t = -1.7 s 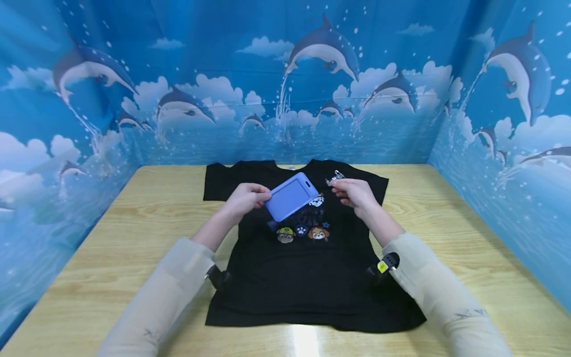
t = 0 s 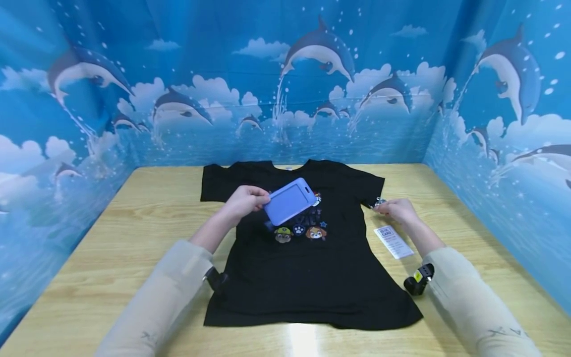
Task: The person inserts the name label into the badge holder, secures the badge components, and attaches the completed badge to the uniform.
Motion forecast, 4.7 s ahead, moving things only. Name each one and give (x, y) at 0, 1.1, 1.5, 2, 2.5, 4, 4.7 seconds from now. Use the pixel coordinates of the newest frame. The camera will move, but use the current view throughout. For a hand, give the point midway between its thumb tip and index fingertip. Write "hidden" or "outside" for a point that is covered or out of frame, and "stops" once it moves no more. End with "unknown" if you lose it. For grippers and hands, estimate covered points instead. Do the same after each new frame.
right hand: (376, 210) (374, 220) (378, 216) (378, 209) (372, 201) (318, 197) (307, 205)

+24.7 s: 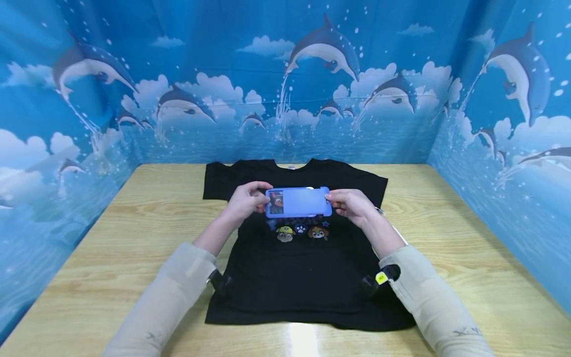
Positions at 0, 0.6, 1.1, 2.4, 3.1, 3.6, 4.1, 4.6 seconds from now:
blue badge holder frame with clear window: (292, 202) (291, 202) (290, 202) (286, 202) (283, 201) (281, 203) stops
blue badge holder back plate: (307, 201) (310, 201) (310, 201) (318, 201) (331, 196) (348, 193) (354, 215) (352, 230)
right hand: (326, 195) (329, 195) (329, 195) (337, 194) (351, 191) (368, 191) (373, 211) (372, 224)

